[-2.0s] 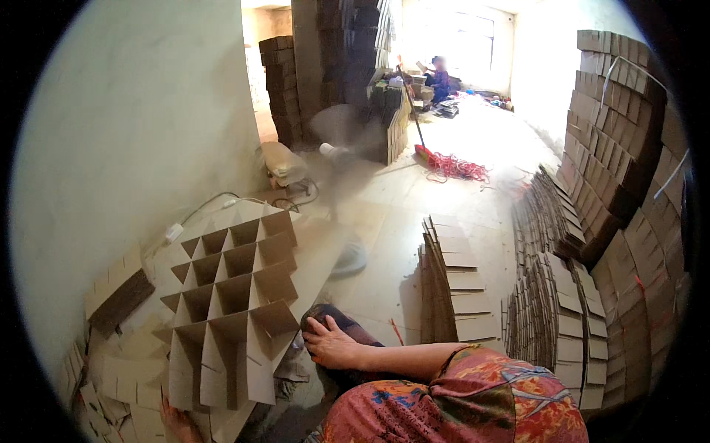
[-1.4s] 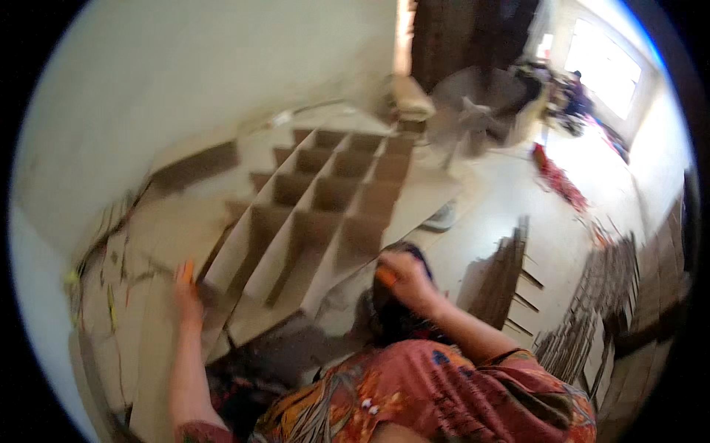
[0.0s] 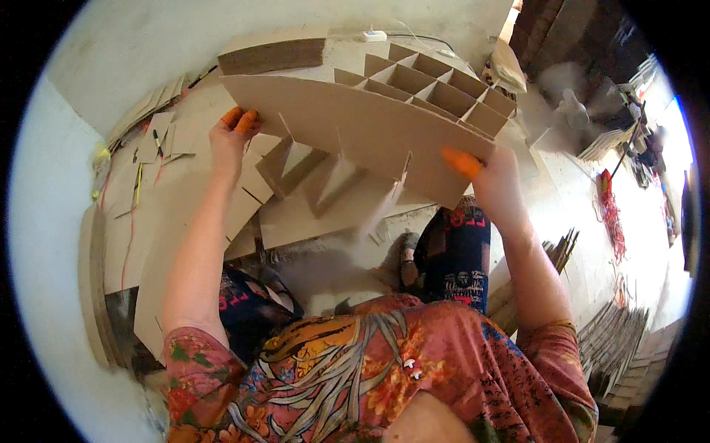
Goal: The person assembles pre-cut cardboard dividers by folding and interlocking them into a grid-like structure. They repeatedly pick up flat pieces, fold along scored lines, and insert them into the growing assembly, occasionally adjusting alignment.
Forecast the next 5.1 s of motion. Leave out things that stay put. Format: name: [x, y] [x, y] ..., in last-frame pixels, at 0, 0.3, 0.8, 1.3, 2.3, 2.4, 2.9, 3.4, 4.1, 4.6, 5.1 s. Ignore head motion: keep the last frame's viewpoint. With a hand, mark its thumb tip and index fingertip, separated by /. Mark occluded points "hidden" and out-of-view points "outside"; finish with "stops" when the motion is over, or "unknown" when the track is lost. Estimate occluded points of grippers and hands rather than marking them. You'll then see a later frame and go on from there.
cardboard divider grid: [394, 122] [394, 122] [394, 122] [411, 126] [407, 123] [405, 120] [429, 136] [468, 163] [613, 278] [533, 295] [549, 284]
short slotted cardboard strip: [355, 133] [353, 152] [358, 153] [366, 155] [361, 150] [358, 153] [369, 171] hidden hidden hidden hidden
left hand: [251, 114]/[254, 110] [261, 131]/[263, 126] [272, 116]/[265, 109] [323, 185]/[316, 186] [304, 141]/[308, 122] [301, 142]/[307, 123] [297, 151]/[286, 135] [410, 229]/[412, 205] [347, 267]/[351, 259] [332, 235]/[337, 221] [277, 142]/[256, 136]
right hand: [449, 155]/[444, 148] [430, 187]/[427, 179] [432, 201]/[429, 186] [438, 206]/[421, 165] [433, 205]/[413, 163] [433, 207]/[410, 163] [465, 140]/[498, 120] [439, 178]/[438, 152] [565, 318]/[585, 303] [519, 317]/[533, 307] [428, 240]/[428, 224]

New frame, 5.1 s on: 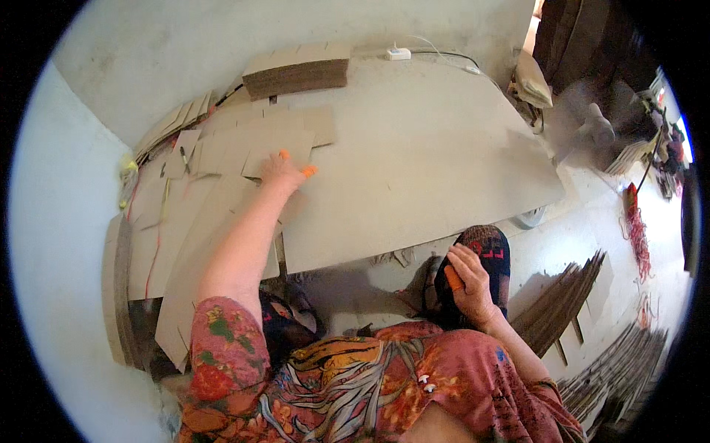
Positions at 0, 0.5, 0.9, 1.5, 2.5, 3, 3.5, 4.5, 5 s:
short slotted cardboard strip: [272, 142] [288, 141] [264, 140] [400, 201] [355, 199] [301, 239] [299, 226] [329, 233] [335, 235]
long slotted cardboard strip: [200, 255] [200, 255] [200, 255] [200, 255] [332, 316] [298, 331] [316, 329] [323, 332] [330, 337]
long slotted cardboard strip: hidden hidden hidden hidden [206, 255] [197, 260] [207, 253] [296, 306] [313, 294]
long slotted cardboard strip: hidden hidden hidden hidden hidden hidden hidden [207, 259] [275, 283]
left hand: [302, 165]/[282, 158] [297, 171]/[277, 161] [269, 135]/[266, 140] [368, 271]/[365, 240] [373, 247]/[369, 248] [243, 240]/[223, 229] [236, 207]/[225, 213] [218, 232]/[215, 231] [300, 216]/[305, 217]
right hand: [451, 269]/[451, 254] [433, 274]/[432, 262] [435, 275]/[432, 263] [438, 234]/[434, 225] [434, 236]/[427, 227] [386, 223]/[385, 194] [400, 224]/[384, 207] [395, 223]/[371, 190] [413, 234]/[382, 202]

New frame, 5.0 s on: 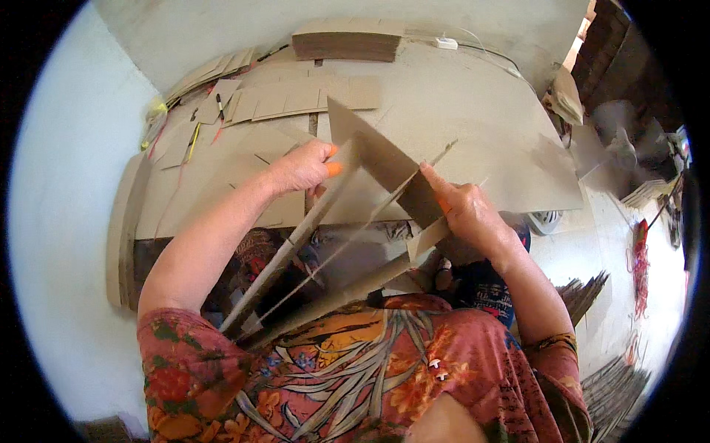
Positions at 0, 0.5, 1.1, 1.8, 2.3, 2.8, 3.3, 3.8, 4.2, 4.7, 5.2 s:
short slotted cardboard strip: [394, 172] [459, 134] [477, 112] [531, 141] stops
long slotted cardboard strip: [355, 288] [388, 242] [408, 212] [410, 195] [410, 195] [410, 195] [410, 195] [439, 207] [476, 206] stops
long slotted cardboard strip: [355, 233] [386, 200] [410, 182] [424, 163] [424, 163] [424, 163] [424, 163] [424, 163] [424, 163] [414, 175] [393, 182]
long slotted cardboard strip: [300, 233] [363, 190] [400, 167] [410, 140] [398, 145] [372, 147] [374, 142] [424, 135] [424, 135] [424, 135] [392, 147]
short slotted cardboard strip: [300, 100] [300, 100] [317, 80] [377, 35] [515, 78] [511, 112] [500, 136] [498, 133] [497, 138] [512, 147] [499, 147]
left hand: [340, 167]/[344, 170] [329, 126]/[323, 112] [318, 110]/[316, 112] [343, 81]/[343, 73] [383, 164]/[379, 157] [332, 164]/[331, 159] [331, 157]/[329, 144] [460, 191]/[465, 181] [457, 152]/[453, 131] [429, 154]/[422, 146] [410, 123]/[401, 119]
right hand: [448, 200]/[425, 164] [493, 148]/[480, 120] [503, 122]/[495, 100] [477, 128]/[469, 122] [563, 157]/[562, 145] [543, 176]/[541, 166] [525, 196]/[521, 193] [518, 197]/[519, 189] [515, 208]/[522, 191] [525, 212]/[524, 172] [526, 208]/[525, 174]

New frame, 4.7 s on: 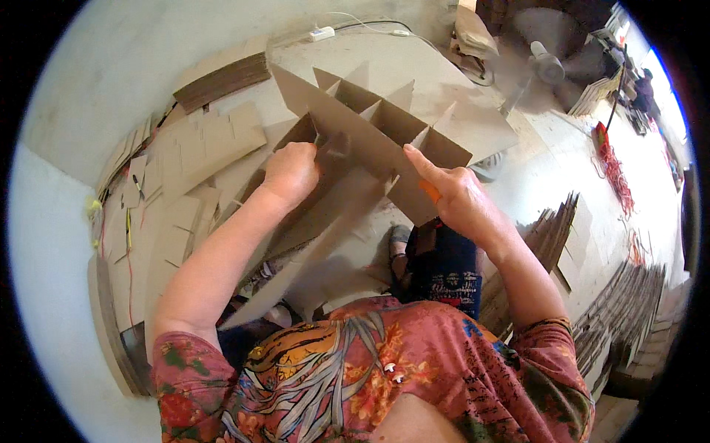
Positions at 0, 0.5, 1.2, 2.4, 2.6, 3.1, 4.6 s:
short slotted cardboard strip: [394, 122] [394, 122] [363, 85] [364, 84] [364, 84] [364, 84] [376, 60]
long slotted cardboard strip: [327, 238] [327, 238] [340, 208] [328, 219] [328, 219] [328, 219] [364, 182]
long slotted cardboard strip: [305, 194] [292, 207] [306, 197] [286, 185] [286, 185] [286, 185] [322, 157]
long slotted cardboard strip: [266, 172] [266, 181] [251, 177] [249, 179] [249, 179] [259, 174] [266, 152]
short slotted cardboard strip: [361, 138] [358, 141] [344, 118] [350, 111] [351, 110] [351, 110] [363, 83]
short slotted cardboard strip: [211, 147] [211, 147] [210, 152] [316, 110] [328, 123] [310, 134] [332, 116]
short slotted cardboard strip: hidden hidden hidden [190, 144] [190, 144] [190, 144] [207, 142]
left hand: [313, 166]/[304, 161] [286, 142]/[277, 142] [225, 169]/[222, 154] [251, 86]/[244, 72] [262, 98]/[259, 92] [269, 148]/[265, 133] [211, 156]/[211, 151]
right hand: [429, 190]/[410, 147] [430, 184]/[413, 149] [416, 144]/[395, 117] [406, 167]/[401, 158] [400, 176]/[397, 170] [394, 180]/[385, 133] [416, 148]/[396, 119]

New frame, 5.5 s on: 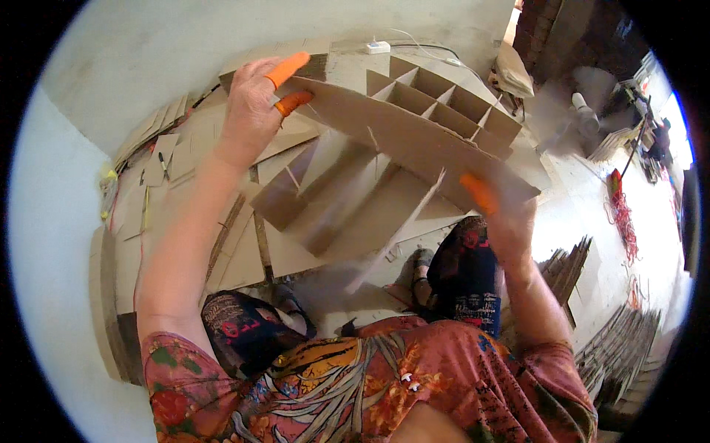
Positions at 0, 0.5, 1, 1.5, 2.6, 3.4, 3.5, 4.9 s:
short slotted cardboard strip: [457, 97] [457, 97] [457, 97] [457, 97] [447, 83] [453, 92] [453, 92] [465, 89]
long slotted cardboard strip: [427, 199] [427, 199] [427, 199] [427, 199] [436, 185] [413, 221] [413, 221] [445, 179]
long slotted cardboard strip: [372, 177] [372, 177] [372, 177] [371, 170] [388, 158] [352, 198] [352, 198] [392, 146]
long slotted cardboard strip: [311, 166] [311, 166] [311, 166] [311, 166] [334, 141] [296, 183] [296, 183] [335, 132]
short slotted cardboard strip: [438, 114] [438, 114] [438, 114] [438, 114] [438, 103] [439, 113] [439, 113] [453, 110]
short slotted cardboard strip: [417, 137] [430, 139] [430, 139] [430, 139] [417, 127] [422, 137] [422, 137] [432, 133]
short slotted cardboard strip: [405, 135] [412, 140] [401, 167] [403, 159] [385, 157] hidden hidden [408, 172]
short slotted cardboard strip: hidden hidden [254, 135] [254, 135] [234, 144] [347, 195] [347, 195] [369, 209]
left hand: [305, 96]/[303, 63] [309, 83]/[326, 59] [325, 116]/[338, 99] [341, 197]/[334, 178] [243, 145]/[241, 144] [272, 114]/[267, 79] [278, 112]/[277, 78] [312, 225]/[298, 204]
right hand: [463, 188]/[462, 168] [460, 194]/[461, 175] [437, 215]/[436, 202] [456, 210]/[447, 172] [458, 201]/[449, 171] [455, 217]/[453, 200] [457, 224]/[454, 210] [427, 242]/[429, 229]

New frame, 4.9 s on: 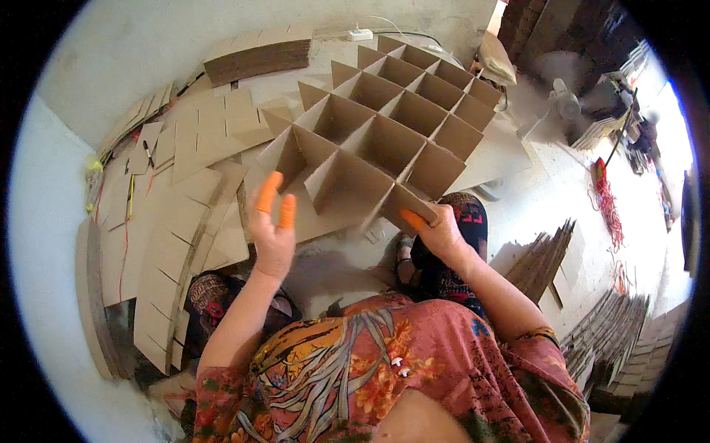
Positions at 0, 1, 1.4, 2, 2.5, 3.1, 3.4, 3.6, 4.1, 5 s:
cardboard divider grid: [388, 131] [564, 174] [577, 276] [538, 266] stops
short slotted cardboard strip: [222, 133] [222, 133] [225, 134] [230, 137] [199, 125] [269, 196] [276, 211] [301, 186] [293, 176] [301, 145]
long slotted cardboard strip: [172, 260] [172, 260] [172, 260] [172, 260] [172, 260] [172, 260] [172, 260] [164, 263] [175, 244] [279, 267]
left hand: [294, 199]/[280, 178] [358, 255]/[361, 248] [342, 248]/[346, 239] [236, 149]/[235, 140] [215, 110]/[219, 101] [244, 220]/[248, 204] [254, 220]/[240, 195] [202, 236]/[175, 226] [191, 215]/[185, 210] [313, 216]/[317, 209]
right hand: [408, 214]/[410, 202] [565, 223]/[576, 195] [547, 316]/[553, 306] [513, 270]/[524, 255] [415, 201]/[420, 175] [363, 231]/[360, 193] [364, 230]/[360, 217] [375, 222]/[372, 212] [370, 213]/[365, 202] [385, 182]/[381, 175]

